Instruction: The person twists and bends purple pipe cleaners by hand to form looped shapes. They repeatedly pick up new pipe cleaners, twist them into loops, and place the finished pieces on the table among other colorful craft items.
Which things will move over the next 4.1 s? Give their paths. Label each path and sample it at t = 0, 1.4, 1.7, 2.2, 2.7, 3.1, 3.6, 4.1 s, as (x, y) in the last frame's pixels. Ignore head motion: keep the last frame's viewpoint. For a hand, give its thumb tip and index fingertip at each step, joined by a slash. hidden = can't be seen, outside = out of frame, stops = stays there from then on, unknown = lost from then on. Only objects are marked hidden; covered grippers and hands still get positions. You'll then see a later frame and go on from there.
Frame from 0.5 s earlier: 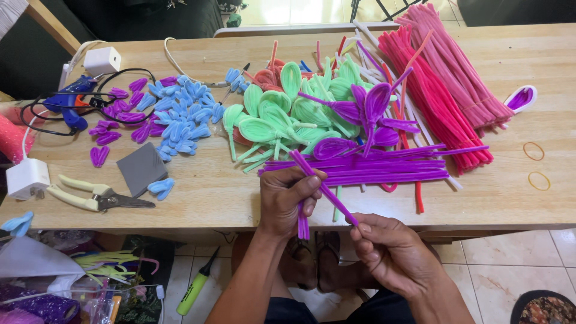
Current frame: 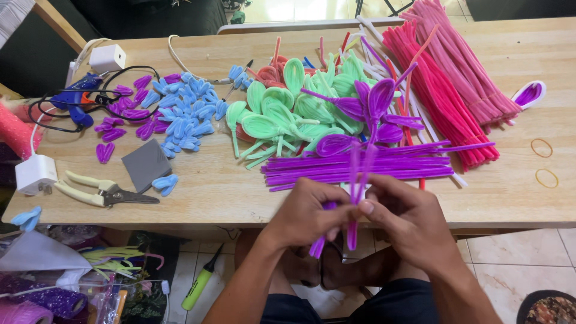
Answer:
bunch of folded purple pipe cleaners: (321, 234) (329, 197) (331, 183) (338, 190) (338, 201) (325, 191) (340, 195) (340, 202)
purple pipe cleaner: (357, 198) (361, 188) (335, 208) (373, 184) (347, 194) (339, 184) (352, 190) hidden
long purple pipe cleaner: hidden hidden hidden hidden hidden hidden (371, 155) (326, 187)
left hand: (366, 211)/(364, 217) (334, 166)/(351, 151) (329, 173)/(349, 154) (338, 171)/(340, 156) (344, 176)/(342, 162) (318, 166)/(315, 160) (335, 173)/(333, 167) (328, 172)/(330, 169)
right hand: (362, 204)/(359, 181) (372, 190)/(365, 196) (342, 207)/(344, 213) (382, 187)/(378, 193) (351, 190)/(352, 192) (367, 179)/(363, 175) (389, 159)/(382, 161) (350, 203)/(344, 207)

